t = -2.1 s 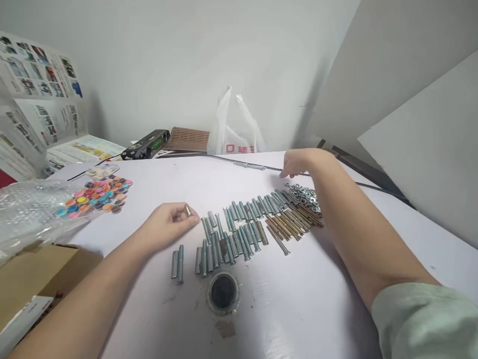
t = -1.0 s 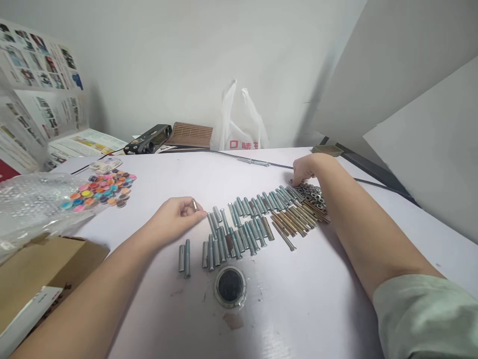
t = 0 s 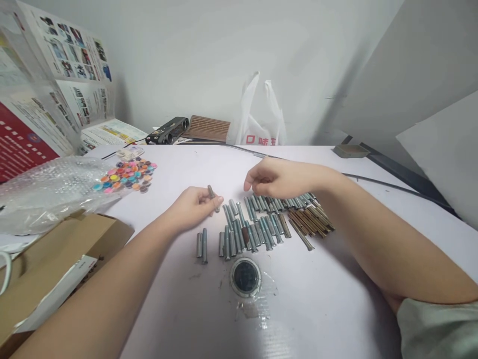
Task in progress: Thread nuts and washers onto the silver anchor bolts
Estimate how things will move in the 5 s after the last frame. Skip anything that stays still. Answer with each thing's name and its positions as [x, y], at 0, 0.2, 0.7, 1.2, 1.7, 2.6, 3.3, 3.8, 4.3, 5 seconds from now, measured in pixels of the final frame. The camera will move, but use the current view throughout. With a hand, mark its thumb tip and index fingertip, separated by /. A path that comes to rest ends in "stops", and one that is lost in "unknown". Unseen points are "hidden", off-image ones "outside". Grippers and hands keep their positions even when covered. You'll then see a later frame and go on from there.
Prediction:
silver anchor sleeve: [214, 198] [214, 198] [213, 191] [205, 210] [211, 223] [216, 236] stops
brass-coloured anchor bolt: [210, 189] [209, 187] [206, 186] [230, 174] [234, 177] [221, 194] [216, 206] [213, 201] [214, 200] [215, 205]
brass-coloured anchor sleeve: hidden hidden hidden hidden hidden hidden [278, 211] [221, 180] [215, 183] [215, 197]
left hand: [226, 199]/[219, 209] [223, 191]/[219, 207] [215, 178]/[214, 200] [215, 192]/[200, 210] [226, 208]/[201, 220] [215, 179]/[216, 191] [220, 195]/[213, 200] [222, 200]/[215, 201] [221, 200]/[214, 202] [210, 201]/[220, 190]
right hand: [258, 192]/[251, 195] [248, 199]/[248, 209] [217, 206]/[233, 214] [240, 184]/[254, 194] [242, 183]/[258, 190] [234, 209]/[261, 214] [288, 216]/[292, 212] [231, 175]/[226, 179] [222, 178]/[221, 180] [219, 201]/[219, 204]

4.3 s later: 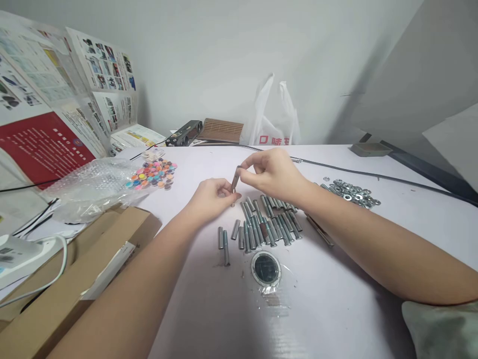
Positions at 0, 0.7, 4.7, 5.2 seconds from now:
brass-coloured anchor sleeve: [236, 178] [234, 193] hidden hidden
left hand: [240, 195]/[233, 198] [230, 196]/[238, 186] unknown
right hand: [244, 174]/[241, 177] [238, 196]/[238, 200] [363, 194]/[350, 191] [359, 187]/[355, 194]

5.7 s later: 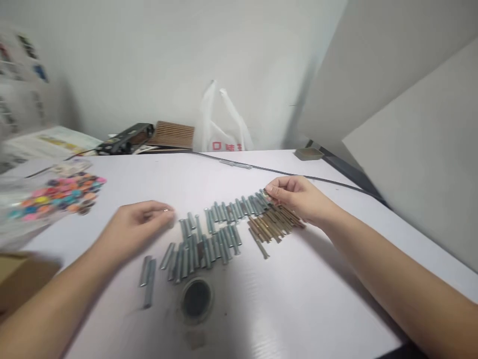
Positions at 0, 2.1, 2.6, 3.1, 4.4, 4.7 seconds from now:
flat metal washer: [265, 190] hidden hidden hidden [170, 215] [169, 215]
thin spring washer: hidden [311, 194] [303, 200] [244, 189] hidden hidden
right hand: [267, 188]/[270, 198] [317, 198]/[317, 203] [309, 202]/[310, 206] [244, 187]/[250, 197] [306, 200]/[318, 205] [305, 206]/[317, 210]

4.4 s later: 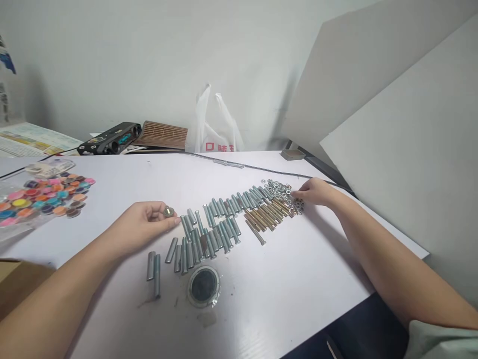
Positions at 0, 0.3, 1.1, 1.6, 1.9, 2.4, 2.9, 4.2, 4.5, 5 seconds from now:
small hex nut: hidden hidden [295, 203] [213, 198] [172, 206] [162, 214] [165, 213] [172, 217] [169, 216] [178, 210]
left hand: [181, 222]/[174, 223] [181, 222]/[174, 223] [183, 219]/[173, 224] [182, 222]/[171, 226] [180, 223]/[168, 226] [178, 223]/[167, 227] [178, 223]/[163, 227] [182, 225]/[169, 227] [178, 225]/[168, 228] [168, 214]/[173, 212]
right hand: [292, 194]/[302, 199] [292, 200]/[302, 203] [294, 203]/[310, 205] [217, 205]/[212, 201] [174, 212]/[167, 209] [168, 218]/[161, 212] [167, 220]/[164, 212] [181, 204]/[181, 219] [175, 221]/[160, 209] [187, 210]/[175, 209]

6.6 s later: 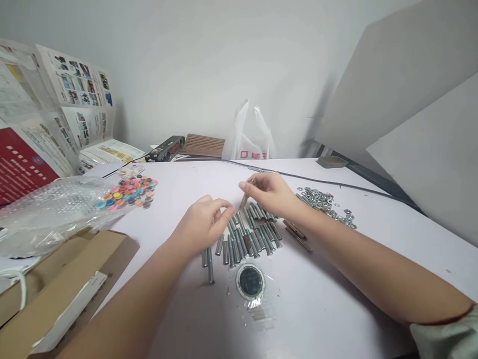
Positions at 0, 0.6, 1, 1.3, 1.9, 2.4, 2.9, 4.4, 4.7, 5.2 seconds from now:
brass-coloured anchor bolt: [246, 196] [265, 193] [282, 173] [288, 176] [294, 177] stops
brass-coloured anchor sleeve: [246, 196] [265, 192] [283, 173] [289, 176] [294, 177] stops
small hex nut: [252, 181] [271, 177] [278, 175] [282, 175] [286, 175] stops
second brass-coloured anchor bolt: hidden hidden hidden hidden hidden hidden hidden [321, 214] [322, 206] [239, 206]
second brass-coloured anchor sleeve: hidden hidden hidden hidden hidden hidden hidden [323, 211] [326, 204] [245, 203]
left hand: [230, 210]/[229, 212] [234, 216]/[228, 227] [228, 216]/[218, 229] [226, 216]/[215, 227] [226, 215]/[216, 228] [228, 216]/[216, 228] [226, 217]/[210, 227] [227, 218]/[211, 227] [228, 218]/[212, 228] [235, 202]/[241, 206]
right hand: [240, 186]/[248, 197] [255, 183]/[261, 193] [281, 179]/[280, 173] [287, 179]/[288, 177] [290, 176]/[292, 172] [316, 192]/[317, 191] [324, 193]/[323, 195] [325, 217]/[334, 225] [330, 213]/[345, 221] [244, 215]/[261, 222]

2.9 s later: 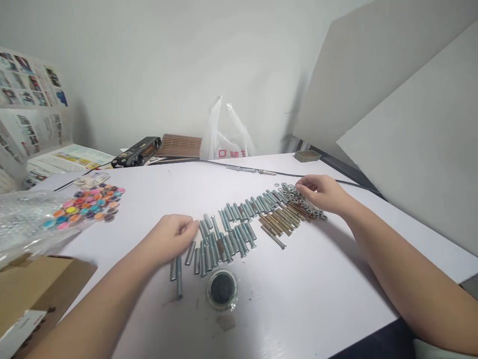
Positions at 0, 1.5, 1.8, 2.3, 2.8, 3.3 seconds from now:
second brass-coloured anchor bolt: hidden [296, 209] [295, 202] [205, 212] [180, 216] [185, 216]
second brass-coloured anchor sleeve: hidden [297, 206] [298, 200] [211, 208] [188, 194] [184, 197]
left hand: [198, 224]/[180, 236] [200, 224]/[182, 236] [201, 224]/[183, 236] [199, 209]/[211, 211] [186, 204]/[189, 210] [193, 213]/[193, 212]
right hand: [297, 189]/[297, 191] [299, 212]/[308, 219] [302, 209]/[316, 215] [209, 222]/[229, 227] [184, 197]/[184, 201] [181, 202]/[178, 199]

